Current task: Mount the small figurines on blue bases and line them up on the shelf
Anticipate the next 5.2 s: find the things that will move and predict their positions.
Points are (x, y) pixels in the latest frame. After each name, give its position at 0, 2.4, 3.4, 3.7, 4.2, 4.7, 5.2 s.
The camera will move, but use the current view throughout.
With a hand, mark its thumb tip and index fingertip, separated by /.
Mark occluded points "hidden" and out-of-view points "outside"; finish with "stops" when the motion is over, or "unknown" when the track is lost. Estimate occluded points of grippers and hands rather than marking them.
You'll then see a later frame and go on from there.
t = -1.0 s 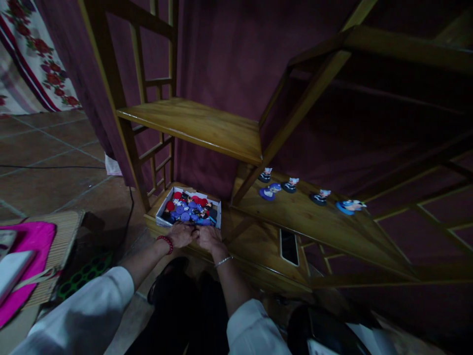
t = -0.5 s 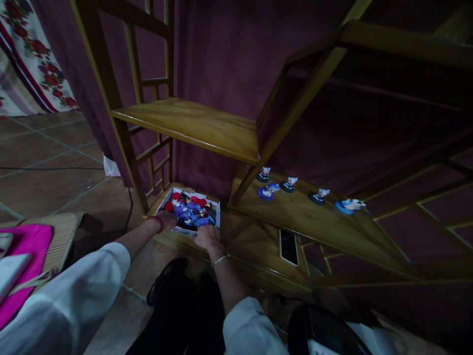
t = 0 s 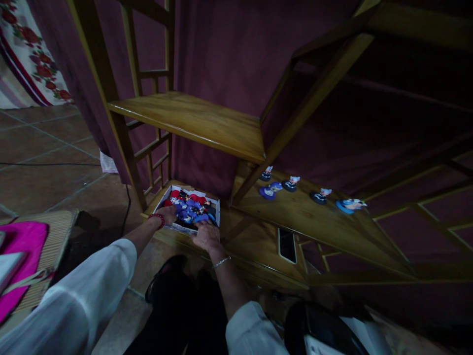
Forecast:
right hand: (191, 234)/(194, 226) (191, 233)/(193, 230) (190, 233)/(193, 230) (191, 234)/(193, 230) (190, 232)/(193, 230) (189, 231)/(191, 225) (193, 220)/(197, 214)

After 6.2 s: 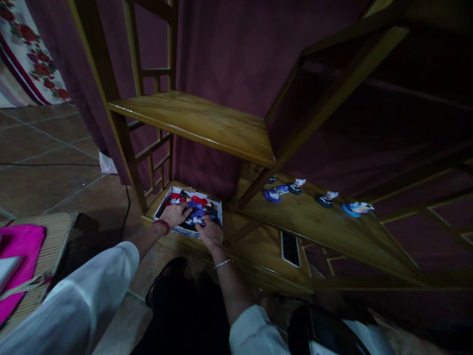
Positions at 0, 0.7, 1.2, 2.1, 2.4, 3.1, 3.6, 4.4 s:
left hand: (190, 210)/(188, 208) (178, 214)/(179, 210) (178, 212)/(185, 204) (181, 213)/(185, 208) (180, 212)/(185, 209) (179, 212)/(182, 211) (182, 211)/(183, 212) (187, 217)/(189, 215)

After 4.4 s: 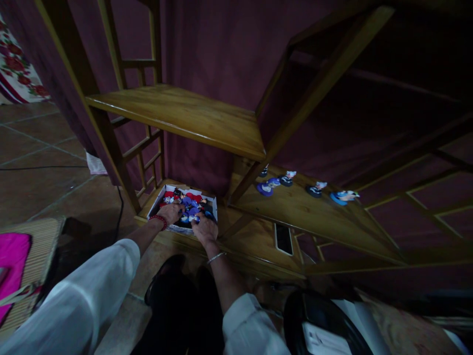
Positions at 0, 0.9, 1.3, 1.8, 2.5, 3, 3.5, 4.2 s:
small purple and white figurine: (194, 219) (196, 219) (197, 219) (202, 219) (203, 238) (216, 325) hidden hidden
round blue-purple base: hidden hidden hidden (186, 215) (187, 235) (195, 311) hidden hidden
left hand: (181, 214)/(184, 212) (180, 207)/(181, 204) (180, 208)/(183, 205) (187, 214)/(192, 211) (191, 235)/(193, 231) (191, 315)/(194, 298) unknown
right hand: (194, 220)/(196, 218) (195, 218)/(196, 214) (196, 220)/(196, 216) (202, 221)/(201, 213) (202, 243)/(201, 229) (211, 353)/(214, 303) unknown

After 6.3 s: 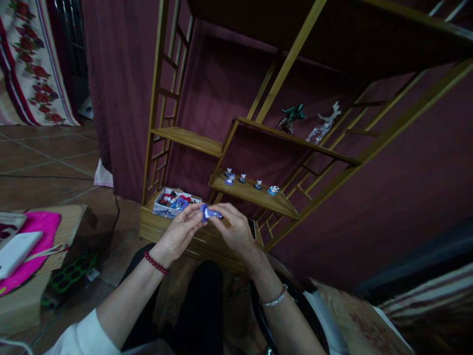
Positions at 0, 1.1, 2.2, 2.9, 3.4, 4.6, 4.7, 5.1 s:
small purple and white figurine: (211, 213) (211, 216) (209, 218) (208, 220) (205, 214) (225, 221) (227, 221) (239, 218)
round blue-purple base: (204, 213) (202, 216) (201, 223) (200, 224) (200, 222) (220, 230) (222, 230) (236, 226)
left hand: (202, 213)/(204, 206) (201, 218)/(201, 210) (199, 217)/(202, 218) (198, 220)/(202, 219) (197, 219)/(201, 217) (216, 228)/(217, 225) (218, 228)/(219, 225) (231, 224)/(232, 221)
right hand: (213, 217)/(207, 210) (208, 218)/(205, 213) (207, 222)/(204, 215) (207, 223)/(203, 217) (207, 221)/(209, 206) (225, 228)/(224, 218) (227, 230)/(226, 219) (232, 231)/(235, 216)

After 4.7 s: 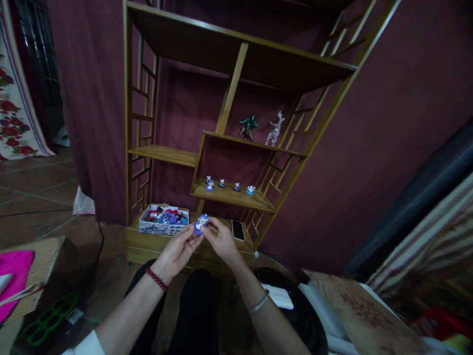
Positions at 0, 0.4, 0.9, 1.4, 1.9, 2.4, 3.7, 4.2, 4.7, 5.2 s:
small purple and white figurine: (202, 221) (212, 216) (221, 205) (224, 196) (225, 194) (227, 191) hidden (225, 185) stops
round blue-purple base: (198, 230) (210, 224) (219, 211) (221, 202) (223, 199) (226, 195) hidden (224, 189) stops
left hand: (195, 229)/(195, 226) (206, 223)/(206, 220) (216, 211)/(216, 208) (221, 204)/(221, 200) (216, 204)/(220, 196) (218, 203)/(224, 194) (225, 197)/(224, 190) stops
right hand: (201, 229)/(201, 219) (207, 229)/(209, 215) (216, 215)/(219, 204) (220, 205)/(222, 196) (222, 202)/(224, 193) (224, 198)/(225, 190) unknown

